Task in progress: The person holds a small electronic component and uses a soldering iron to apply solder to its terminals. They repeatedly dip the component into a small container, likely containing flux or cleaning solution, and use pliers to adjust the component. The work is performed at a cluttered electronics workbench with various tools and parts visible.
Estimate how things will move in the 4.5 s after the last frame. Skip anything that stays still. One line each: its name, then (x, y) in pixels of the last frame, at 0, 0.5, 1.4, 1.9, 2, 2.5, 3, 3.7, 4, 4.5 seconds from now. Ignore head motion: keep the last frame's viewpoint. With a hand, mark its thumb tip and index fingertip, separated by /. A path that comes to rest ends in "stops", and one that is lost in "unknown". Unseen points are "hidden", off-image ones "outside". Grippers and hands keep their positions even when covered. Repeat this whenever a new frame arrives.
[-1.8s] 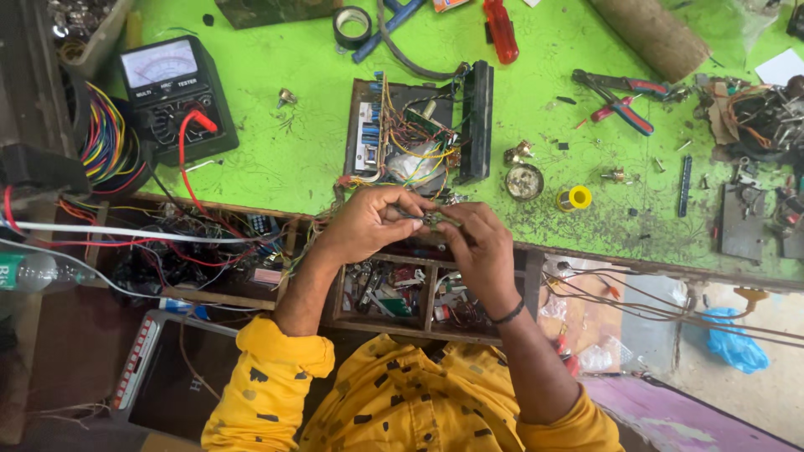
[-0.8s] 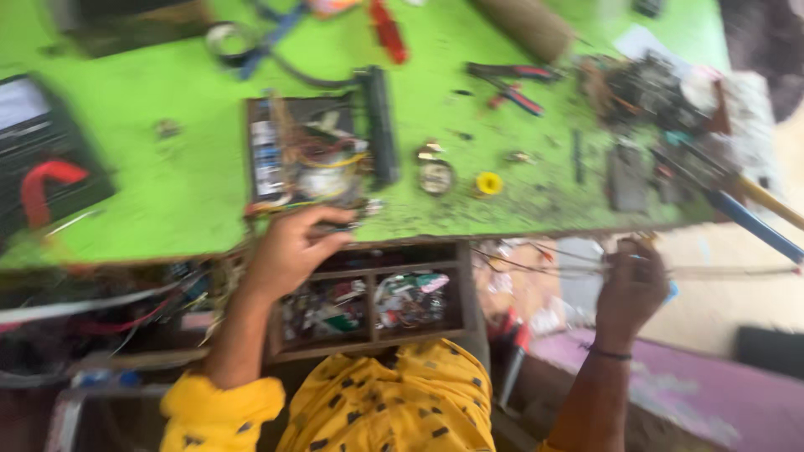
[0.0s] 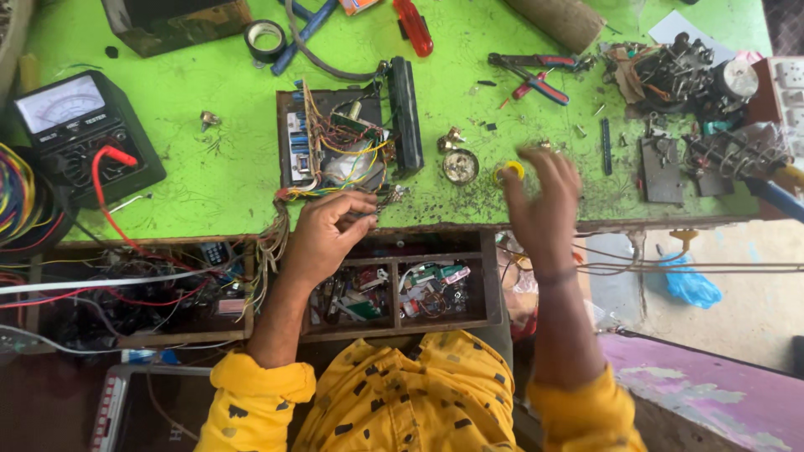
small metal potentiometer: (455, 136) (480, 109) (397, 288) (399, 285) (400, 285) (398, 293) (395, 292) (388, 294) (388, 296) (389, 288)
left hand: (373, 220)/(372, 210) (317, 291)/(322, 272) (391, 291)/(395, 283) (396, 285)/(402, 280) (395, 287)/(400, 284) (394, 293)/(401, 293) (388, 294)/(399, 291) (387, 296)/(389, 289) (389, 296)/(390, 290) (389, 287)/(396, 285)
right hand: (509, 178)/(521, 160) (485, 114)/(491, 104) (405, 295)/(408, 275) (412, 290)/(415, 272) (412, 291)/(414, 273) (415, 301)/(414, 283) (411, 301)/(408, 281) (403, 303)/(405, 283) (403, 304)/(405, 286) (404, 297)/(402, 279)

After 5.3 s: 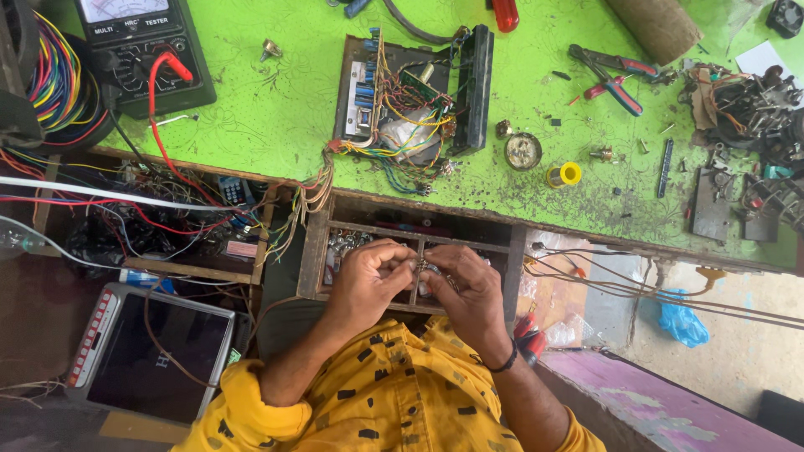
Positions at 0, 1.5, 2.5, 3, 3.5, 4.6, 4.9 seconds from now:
left hand: (412, 266)/(418, 261) (408, 258)/(412, 254) (406, 259)/(417, 241) (408, 264)/(420, 248) (406, 266)/(418, 250) (403, 269)/(414, 257) (403, 269)/(415, 257)

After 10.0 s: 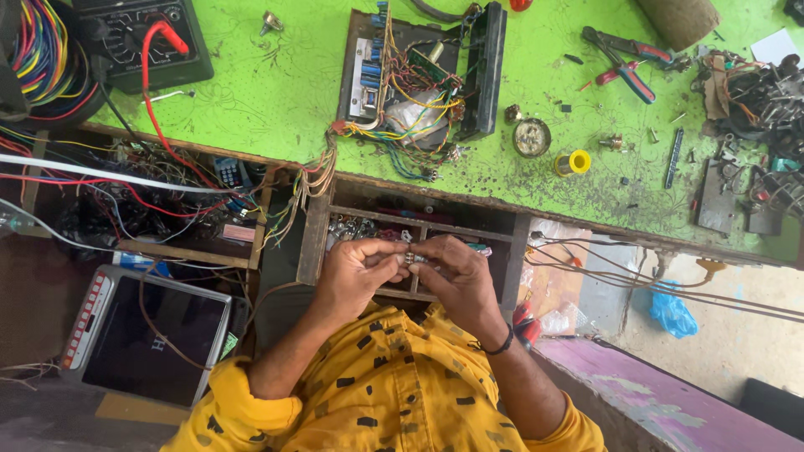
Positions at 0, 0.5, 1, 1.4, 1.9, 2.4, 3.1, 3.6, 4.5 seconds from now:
small metal potentiometer: (412, 257) (413, 258) (414, 258) (414, 257) (413, 256) (423, 247) (418, 250) (409, 251) (462, 158)
left hand: (398, 259)/(408, 248) (398, 260)/(408, 249) (401, 257)/(412, 250) (401, 254)/(411, 248) (401, 253)/(410, 245) (405, 257)/(411, 228) (416, 262)/(418, 238) (411, 262)/(413, 257) (429, 181)/(429, 158)
right hand: (416, 268)/(412, 252) (416, 270)/(414, 253) (417, 268)/(414, 252) (417, 266)/(414, 251) (417, 265)/(414, 249) (426, 256)/(425, 236) (430, 258)/(426, 252) (422, 269)/(427, 261) (469, 170)/(476, 153)

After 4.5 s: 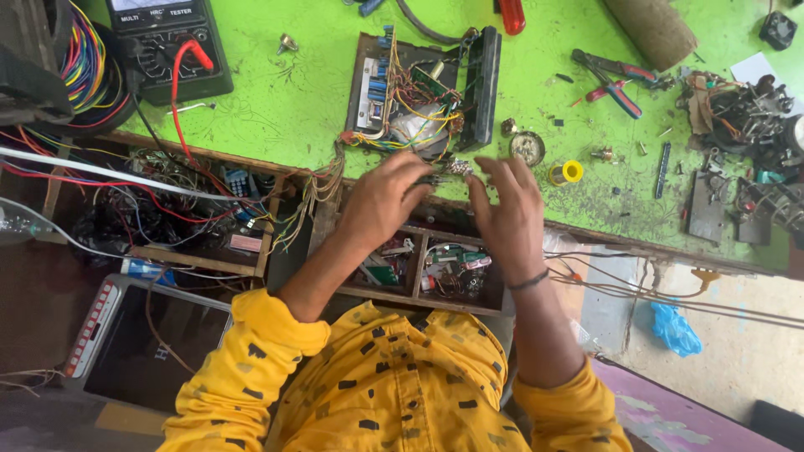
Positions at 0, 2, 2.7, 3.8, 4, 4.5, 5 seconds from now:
blue-handled soldering iron: hidden hidden (600, 198) (527, 246) (524, 246) (533, 241) (525, 239)
left hand: (432, 190)/(431, 169) (420, 188)/(413, 185) (416, 185)/(405, 190) (418, 186)/(411, 188) stops
right hand: (469, 179)/(476, 163) (801, 336)/outside (606, 198)/(622, 193) (533, 257)/(545, 245) (531, 255)/(542, 244) (554, 254)/(559, 243) (540, 249)/(547, 239)

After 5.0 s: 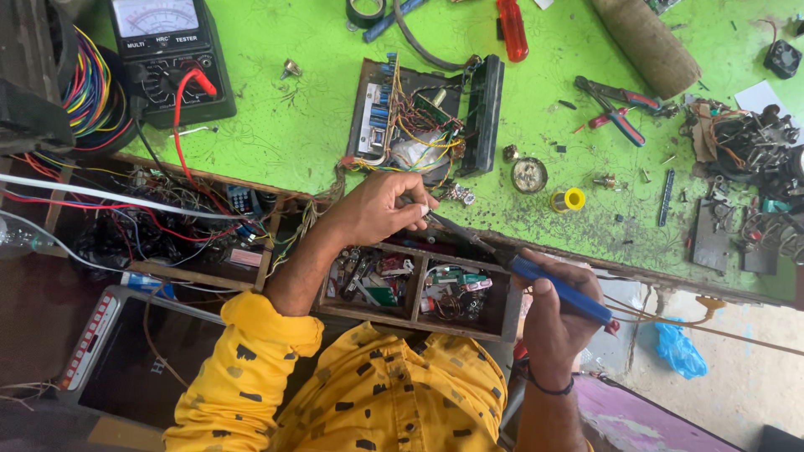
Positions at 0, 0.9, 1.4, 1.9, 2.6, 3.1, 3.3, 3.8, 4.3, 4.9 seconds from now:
blue-handled soldering iron: (528, 269) (529, 273) (525, 269) (523, 269) (638, 326) (610, 164) (607, 157) (515, 196) (502, 193) (493, 192)
round metal flux tin: (529, 176) (529, 176) (529, 176) (529, 176) (529, 176) (529, 176) (532, 175) (448, 209) (437, 214) (432, 218)
left hand: (425, 209)/(418, 211) (425, 208)/(421, 207) (425, 208)/(421, 209) (425, 207)/(419, 208) (421, 202)/(420, 202) (419, 188)/(421, 185) (419, 188)/(420, 185) (432, 192)/(434, 190) (427, 194)/(421, 194) (426, 199)/(419, 192)
right hand: (543, 280)/(550, 269) (544, 285)/(554, 274) (539, 279)/(548, 269) (538, 278)/(547, 270) (642, 325)/(642, 307) (511, 196)/(554, 169) (516, 193)/(553, 165) (431, 230)/(469, 192) (425, 234)/(457, 190) (421, 240)/(448, 194)

